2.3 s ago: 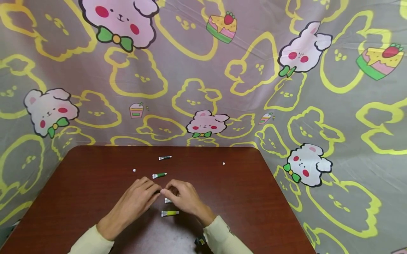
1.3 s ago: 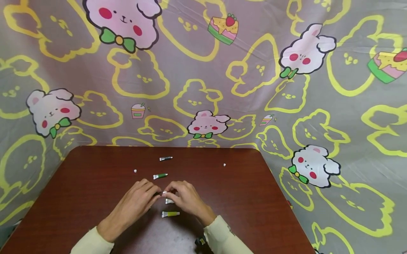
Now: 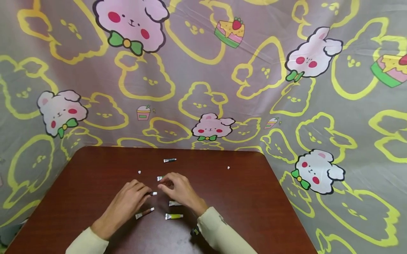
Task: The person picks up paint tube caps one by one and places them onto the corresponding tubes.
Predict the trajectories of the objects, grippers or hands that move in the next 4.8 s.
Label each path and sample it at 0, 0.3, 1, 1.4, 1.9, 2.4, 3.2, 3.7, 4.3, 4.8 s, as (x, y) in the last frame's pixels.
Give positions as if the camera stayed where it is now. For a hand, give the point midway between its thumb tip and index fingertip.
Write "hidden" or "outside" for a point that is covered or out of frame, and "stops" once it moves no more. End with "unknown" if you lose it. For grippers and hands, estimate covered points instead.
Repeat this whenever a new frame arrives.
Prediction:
black paint tube: (149, 194) (144, 193) (137, 194) (131, 196) (128, 196) (125, 198) (124, 198) (124, 200) (125, 201) (128, 200)
small white tube cap: (155, 193) (149, 193) (141, 193) (137, 195) (133, 195) (129, 196) (129, 198) (129, 198) (129, 200) (133, 199)
left hand: (149, 194) (144, 193) (136, 195) (131, 195) (128, 196) (123, 198) (124, 199) (123, 200) (124, 202) (127, 201)
right hand: (159, 186) (156, 183) (151, 178) (147, 176) (146, 173) (140, 171) (139, 173) (139, 175) (139, 174) (143, 174)

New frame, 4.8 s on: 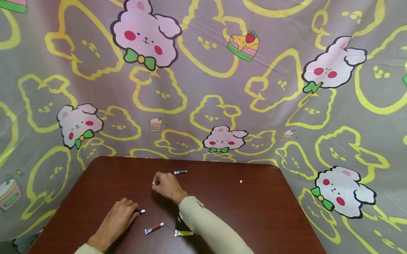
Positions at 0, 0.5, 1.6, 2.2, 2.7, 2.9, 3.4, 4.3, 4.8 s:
small white tube cap: (154, 183) (159, 183) (184, 187) (193, 189) (201, 192) (204, 193) (206, 194) (211, 198) (212, 200)
left hand: (137, 213) (137, 213) (155, 203) (162, 198) (167, 194) (170, 193) (172, 190) (173, 192) (176, 196)
right hand: (154, 185) (159, 184) (183, 188) (192, 190) (200, 193) (202, 194) (204, 197) (210, 200) (210, 202)

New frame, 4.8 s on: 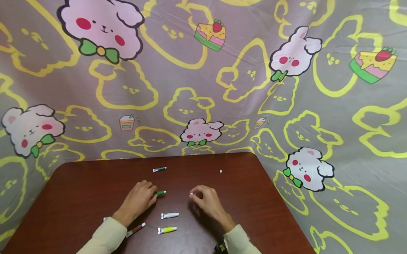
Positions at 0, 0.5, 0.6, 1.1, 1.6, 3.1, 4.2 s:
green paint tube: (160, 193) (165, 199) (166, 200) (170, 205) (171, 208) stops
small white tube cap: (191, 194) (189, 198) (188, 198) (185, 203) (182, 205) hidden hidden
left hand: (155, 195) (160, 201) (161, 201) (165, 207) (166, 210) stops
right hand: (190, 196) (187, 199) (187, 200) (184, 204) (180, 208) stops

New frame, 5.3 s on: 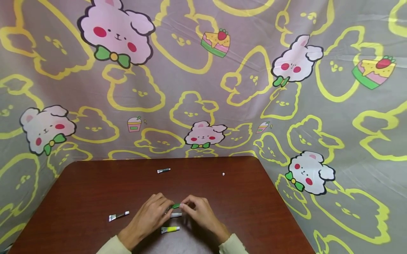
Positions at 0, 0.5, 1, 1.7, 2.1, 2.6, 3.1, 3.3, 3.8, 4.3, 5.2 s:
green paint tube: (176, 206) (177, 206) (177, 206) (178, 206) (179, 206) (178, 205) (176, 204) (174, 203) (171, 201) (167, 199) (166, 198)
small white tube cap: (181, 205) (183, 204) (183, 205) hidden hidden (184, 205) (181, 203) (180, 202) (176, 199) (173, 198) (171, 196)
left hand: (172, 208) (173, 208) (174, 207) (175, 208) (176, 209) (175, 208) (173, 206) (171, 205) (168, 203) (164, 201) (162, 199)
right hand: (180, 207) (180, 205) (182, 207) (183, 207) (184, 207) (188, 204) (196, 199) (199, 197) (208, 191) (214, 185) (222, 179)

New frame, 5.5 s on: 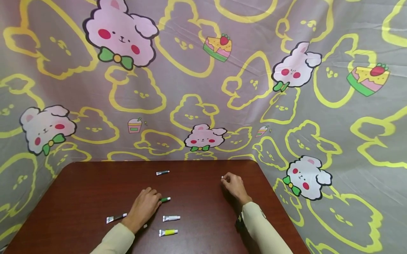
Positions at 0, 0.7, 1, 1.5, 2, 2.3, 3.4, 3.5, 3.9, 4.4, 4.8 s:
small white tube cap: (223, 178) hidden hidden hidden hidden hidden (215, 184) (215, 185) (213, 187) (211, 189) (209, 189)
left hand: (160, 202) (159, 203) (158, 202) (159, 197) (160, 192) (161, 190) (159, 184) (159, 184) (159, 180) (161, 177) (162, 176)
right hand: (222, 181) (224, 177) (223, 176) (222, 177) (221, 178) (221, 178) (214, 186) (214, 186) (213, 188) (210, 191) (207, 191)

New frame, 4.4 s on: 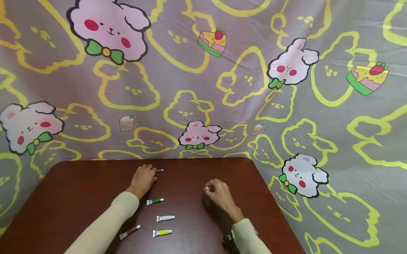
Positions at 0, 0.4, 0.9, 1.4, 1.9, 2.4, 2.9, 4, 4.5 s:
dark teal paint tube: (159, 171) (160, 171) (161, 170) (162, 170) (162, 170) (161, 170) (162, 172) (166, 184) (167, 193)
small white tube cap: (206, 188) (204, 189) (201, 191) (199, 193) (195, 196) (193, 198) (190, 199) (182, 206) (179, 210)
left hand: (155, 176) (155, 175) (157, 173) (158, 173) (158, 173) (157, 173) (157, 174) (162, 186) (163, 195)
right hand: (205, 190) (202, 190) (200, 193) (196, 195) (192, 197) (189, 199) (188, 201) (180, 208) (178, 213)

